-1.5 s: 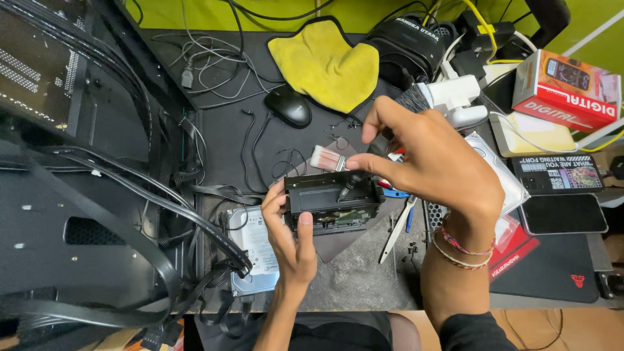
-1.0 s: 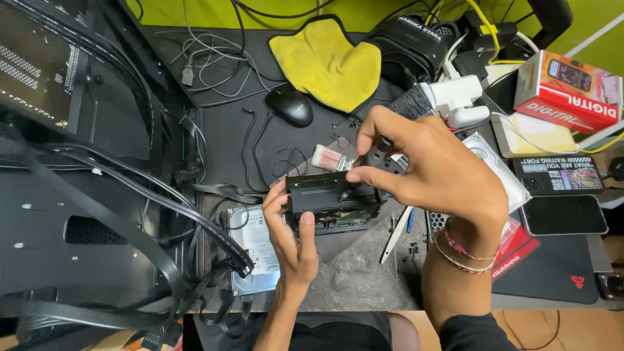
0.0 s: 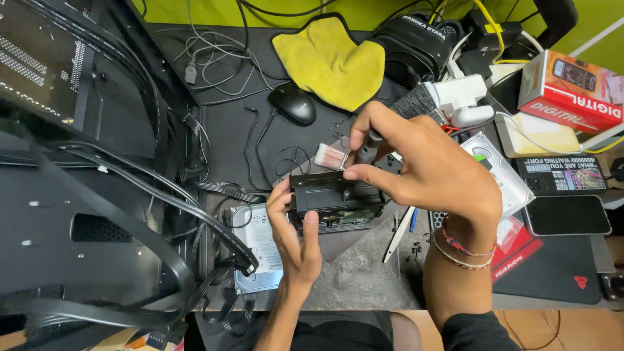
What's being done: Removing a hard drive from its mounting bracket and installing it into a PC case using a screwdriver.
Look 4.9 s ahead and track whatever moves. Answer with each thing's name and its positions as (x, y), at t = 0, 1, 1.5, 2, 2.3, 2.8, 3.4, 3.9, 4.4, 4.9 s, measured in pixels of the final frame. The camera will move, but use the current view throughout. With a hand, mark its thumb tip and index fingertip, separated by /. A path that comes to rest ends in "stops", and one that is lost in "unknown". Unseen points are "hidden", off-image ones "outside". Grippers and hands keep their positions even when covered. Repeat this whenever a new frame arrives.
dark grey screwdriver: (366, 156) (367, 158) (372, 159) (369, 152) (365, 154) (362, 165) (364, 162) (370, 153) (380, 149) (401, 146)
black mounting bracket with hard drive: (336, 201) (339, 202) (340, 202) (339, 202) (337, 202) (335, 200) (336, 199) (338, 200) (337, 201) (351, 195)
right hand: (346, 170)/(358, 147) (364, 172)/(362, 147) (357, 161)/(376, 135) (350, 162)/(363, 140) (360, 160)/(356, 143) (348, 150)/(358, 129) (379, 171)/(355, 152) (358, 161)/(361, 143) (363, 152)/(373, 135) (387, 146)/(395, 131)

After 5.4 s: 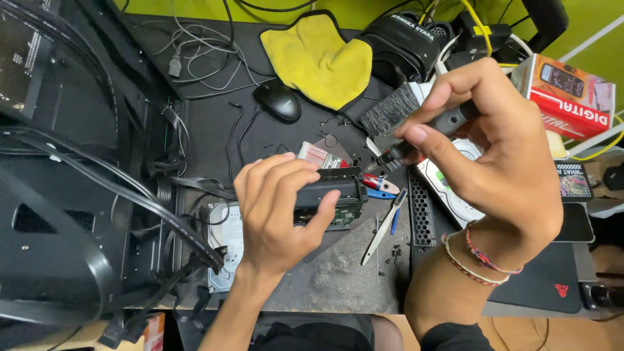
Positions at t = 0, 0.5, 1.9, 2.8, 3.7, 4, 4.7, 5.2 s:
dark grey screwdriver: (424, 137) (468, 137) (421, 126) (429, 126) (425, 127) (447, 147) (439, 147) (435, 142)
left hand: (335, 189)/(316, 179) (400, 182)/(385, 171) (372, 170)/(356, 157) (371, 151)/(357, 155) (346, 163)/(352, 140) (331, 175)/(375, 181) (325, 174)/(376, 197) (325, 176)/(374, 194)
right hand: (408, 125)/(432, 111) (459, 129)/(480, 113) (429, 110)/(429, 108) (433, 114)/(434, 108) (445, 105)/(454, 107) (498, 126)/(504, 111) (480, 121)/(485, 109) (468, 113)/(476, 104)

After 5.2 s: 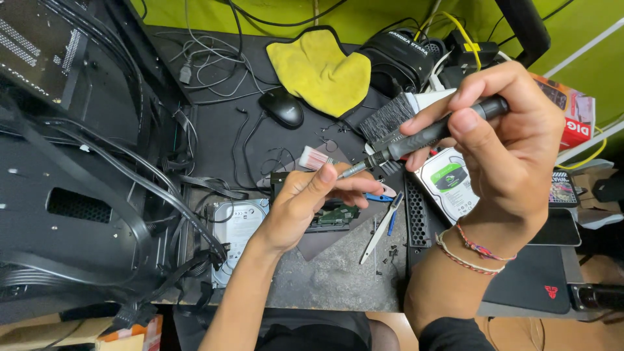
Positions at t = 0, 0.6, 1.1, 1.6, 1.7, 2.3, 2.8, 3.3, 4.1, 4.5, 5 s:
dark grey screwdriver: (427, 137) (423, 133) (423, 128) (416, 125) (415, 126) (399, 121) (407, 119) (398, 140) (377, 145) stops
left hand: (330, 168)/(373, 188) (330, 168)/(371, 170) (337, 161)/(377, 168) (329, 160)/(371, 167) (330, 162)/(371, 167) (322, 147)/(357, 146) (312, 147)/(342, 126) (323, 179)/(324, 166) (321, 187)/(328, 179) stops
right hand: (455, 110)/(462, 104) (447, 106)/(456, 98) (449, 103)/(456, 97) (438, 99)/(447, 92) (438, 97)/(445, 91) (410, 97)/(428, 99) (399, 113)/(454, 79) (388, 148)/(411, 121) (370, 157)/(377, 134) (366, 159)/(371, 137) (355, 165)/(379, 140)

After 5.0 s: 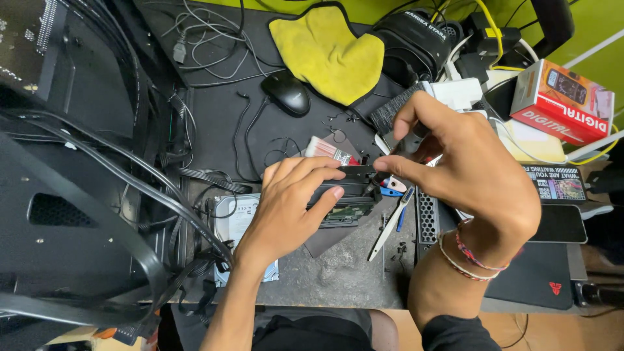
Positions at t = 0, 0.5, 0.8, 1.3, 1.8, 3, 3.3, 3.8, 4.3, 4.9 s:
dark grey screwdriver: (401, 149) (403, 147) (401, 149) (399, 150) (400, 151) (404, 150) (405, 150) (429, 141) (431, 133) (423, 134)
left hand: (337, 189)/(343, 180) (337, 190)/(343, 180) (337, 190)/(343, 180) (336, 190)/(343, 181) (337, 190)/(342, 181) (337, 191)/(342, 182) (337, 192)/(343, 180) (336, 188)/(340, 180) (279, 202)/(278, 188) (275, 204)/(280, 191)
right hand: (377, 167)/(405, 141) (370, 164)/(398, 148) (389, 152)/(388, 135) (387, 155)/(385, 140) (374, 164)/(396, 143) (376, 167)/(407, 146) (375, 168)/(410, 146) (403, 134)/(436, 126) (406, 124)/(438, 116) (401, 126)/(429, 121)

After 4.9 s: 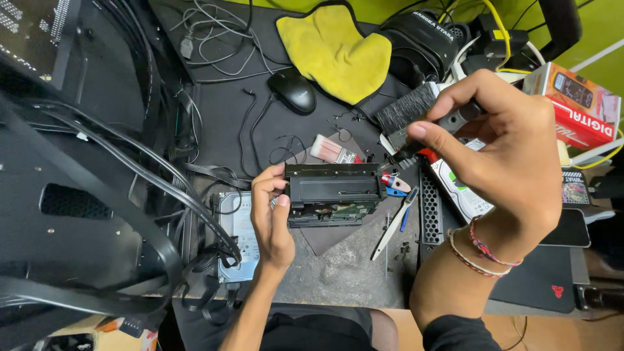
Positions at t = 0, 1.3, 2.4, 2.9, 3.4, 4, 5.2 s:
left hand: (281, 200)/(286, 187) (280, 194)/(287, 190) (280, 194)/(288, 196) (279, 196)/(287, 201) (272, 198)/(281, 184) (271, 196)/(282, 180) (272, 201)/(235, 168)

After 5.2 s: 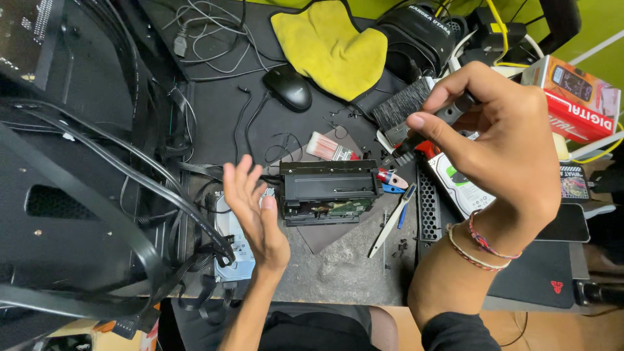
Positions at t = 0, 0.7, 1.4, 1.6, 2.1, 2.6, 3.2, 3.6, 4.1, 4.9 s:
dark grey screwdriver: (433, 125) (414, 127) (367, 128) (362, 125) (353, 111) (342, 116) (332, 123) (315, 116) stops
black mounting bracket with hard drive: (328, 192) (328, 193) (329, 192) (328, 191) (328, 191) (329, 191) (329, 190) (326, 191) (326, 192) (340, 168)
left hand: (266, 200)/(228, 167) (273, 195)/(278, 177) (272, 190)/(278, 195) (272, 191)/(278, 196) (271, 193)/(279, 193) (272, 193)/(279, 193) (272, 188)/(279, 195) (271, 189)/(278, 194) (272, 188)/(278, 190) (290, 191)/(282, 175)
right hand: (410, 115)/(437, 113) (405, 117)/(410, 108) (355, 137)/(356, 127) (353, 131)/(354, 122) (359, 117)/(347, 77) (340, 116)/(333, 81) (331, 129)/(330, 100) (319, 210)/(313, 165) (320, 212)/(290, 174) (347, 148)/(326, 124)

